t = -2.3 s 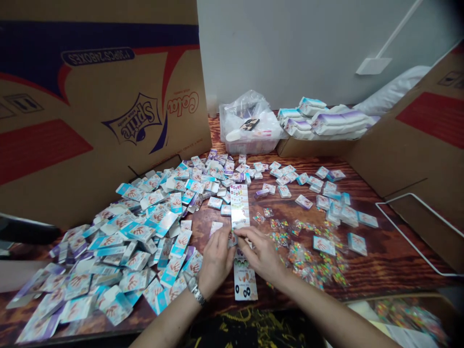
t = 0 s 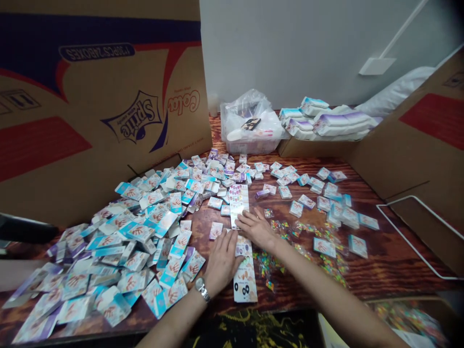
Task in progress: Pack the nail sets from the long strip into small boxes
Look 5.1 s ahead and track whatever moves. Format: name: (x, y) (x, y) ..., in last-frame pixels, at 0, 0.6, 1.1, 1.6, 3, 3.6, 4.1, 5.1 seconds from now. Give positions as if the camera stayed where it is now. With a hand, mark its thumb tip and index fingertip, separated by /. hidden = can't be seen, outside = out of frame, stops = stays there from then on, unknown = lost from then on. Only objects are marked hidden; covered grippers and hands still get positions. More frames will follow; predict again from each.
small white and blue nail box: hidden hidden hidden hidden (215, 189) (227, 230) (228, 233) (232, 233)
nail sticker strip: (241, 232) (232, 241) (238, 242) (265, 215) (250, 209) (233, 229) (230, 233) hidden
left hand: (242, 254)/(238, 230) (227, 228)/(233, 230) (238, 247)/(238, 236) (237, 243)/(238, 232) (218, 198)/(219, 185) (221, 236)/(226, 215) (222, 240)/(227, 219) (232, 245)/(236, 231)
right hand: (241, 232)/(235, 224) (241, 258)/(230, 261) (240, 240)/(234, 238) (267, 215)/(264, 217) (250, 209)/(247, 208) (234, 230)/(234, 230) (236, 233)/(231, 229) (234, 232)/(229, 226)

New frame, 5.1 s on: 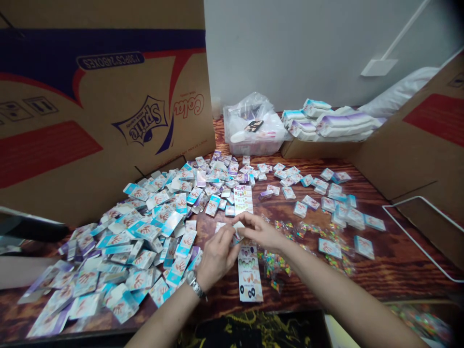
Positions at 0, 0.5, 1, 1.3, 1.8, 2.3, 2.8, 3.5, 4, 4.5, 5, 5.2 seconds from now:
left hand: (237, 244)/(240, 230) (235, 242)/(238, 228) (236, 247)/(242, 236) (236, 245)/(239, 233) (235, 244)/(238, 229) (235, 243)/(235, 226) (233, 243)/(231, 223) (232, 243)/(233, 224) (234, 243)/(231, 221) stops
right hand: (239, 232)/(234, 225) (240, 233)/(235, 219) (242, 235)/(236, 228) (241, 235)/(233, 228) (240, 231)/(235, 229) (237, 233)/(235, 230) (240, 234)/(235, 233) (240, 239)/(237, 235) (241, 236)/(234, 235) (240, 240)/(231, 229) (241, 245)/(234, 231) (240, 246)/(233, 232)

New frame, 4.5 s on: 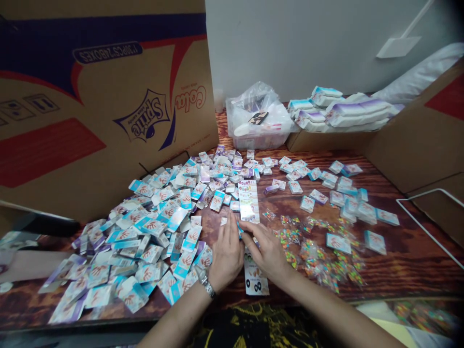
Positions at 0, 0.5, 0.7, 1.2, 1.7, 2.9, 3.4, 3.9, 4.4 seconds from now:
small white and blue nail box: (240, 231) (241, 234) (241, 234) (238, 228) (241, 232) (325, 221) stops
nail sticker strip: hidden hidden hidden (249, 215) (249, 215) (248, 230) (238, 240) (245, 238) (250, 236)
left hand: (238, 239)/(235, 214) (238, 239)/(235, 214) (239, 240)/(236, 215) (237, 240)/(232, 212) (237, 244)/(238, 217) (248, 248)/(241, 222) (234, 227)/(242, 226) (247, 243)/(252, 238) (251, 239)/(249, 230)
right hand: (245, 236)/(236, 225) (247, 241)/(240, 227) (246, 242)/(239, 228) (244, 247)/(238, 231) (246, 245)/(239, 228) (248, 230)/(243, 228) (250, 253)/(241, 256) (247, 233)/(243, 226) (256, 247)/(251, 244)

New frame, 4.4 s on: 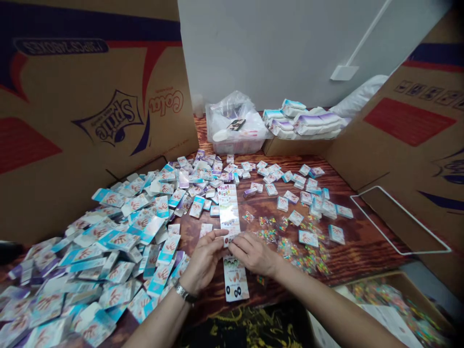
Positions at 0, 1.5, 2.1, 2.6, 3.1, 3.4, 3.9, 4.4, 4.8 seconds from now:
small white and blue nail box: (196, 206) (205, 223) (211, 243) (212, 243) (216, 244) (221, 244) (221, 240) stops
nail sticker strip: (228, 240) (237, 214) (228, 235) (227, 235) (222, 236) (223, 236) hidden hidden hidden
left hand: (229, 243)/(228, 234) (203, 216)/(208, 216) (206, 231)/(217, 234) (209, 231)/(218, 237) (218, 241)/(219, 236) (224, 253)/(222, 230) (222, 249)/(221, 228) (220, 251)/(224, 235) (221, 249)/(218, 228)
right hand: (235, 250)/(230, 248) (241, 217)/(239, 214) (233, 242)/(228, 242) (234, 247)/(228, 249) (232, 240)/(220, 238) (229, 236)/(226, 233) (233, 243)/(227, 240) (227, 242)/(223, 238) (228, 238)/(222, 236)

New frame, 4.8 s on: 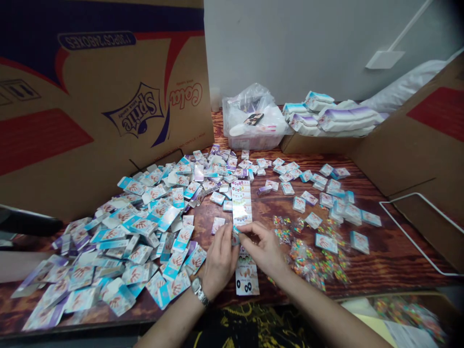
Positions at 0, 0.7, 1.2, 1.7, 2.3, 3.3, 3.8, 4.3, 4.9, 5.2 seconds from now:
small white and blue nail box: (236, 233) (250, 221) (287, 204) stops
small white and blue nail box: (186, 233) (186, 233) (186, 233) (186, 233) (186, 233) (186, 233) (180, 229) (193, 232) (213, 236) (220, 242)
nail sticker strip: (242, 213) (242, 213) (243, 233) (242, 228) (239, 239) (281, 221) (272, 216) (245, 226) (229, 243) (233, 239)
left hand: (234, 244)/(233, 223) (239, 243)/(233, 218) (240, 253)/(243, 239) (239, 237)/(238, 241) (239, 238)/(244, 231) (234, 234)/(235, 229) (194, 237)/(195, 229) unknown
right hand: (242, 234)/(237, 232) (264, 216)/(261, 211) (243, 229)/(237, 212) (253, 219)/(245, 217) (242, 235)/(236, 227) (281, 219)/(280, 221) (276, 218)/(274, 215) (247, 228)/(243, 228) (239, 247)/(230, 247) (239, 244)/(235, 248)

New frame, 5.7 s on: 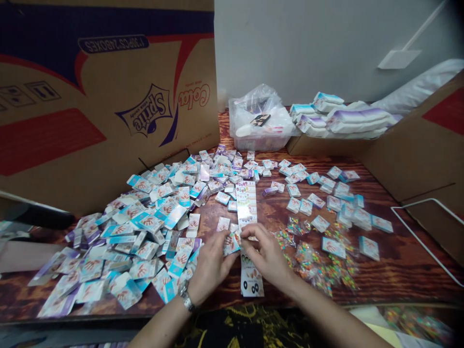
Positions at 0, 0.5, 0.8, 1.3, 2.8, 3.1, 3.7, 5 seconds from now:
small white and blue nail box: (231, 243) (234, 241) (236, 242) (238, 241) (307, 215) stops
nail sticker strip: hidden hidden (248, 215) (248, 215) (249, 235) (246, 231) (241, 239) (277, 224)
left hand: (234, 252)/(232, 233) (230, 250)/(233, 229) (233, 252)/(237, 232) (231, 249)/(239, 233) (244, 256)/(247, 240) (244, 248)/(238, 222) (238, 232)/(242, 230) (243, 244)/(244, 236)
right hand: (247, 242)/(243, 239) (246, 247)/(237, 243) (247, 247)/(238, 245) (244, 241)/(238, 236) (246, 230)/(240, 213) (247, 231)/(242, 230) (248, 250)/(241, 252) (277, 222)/(270, 220)

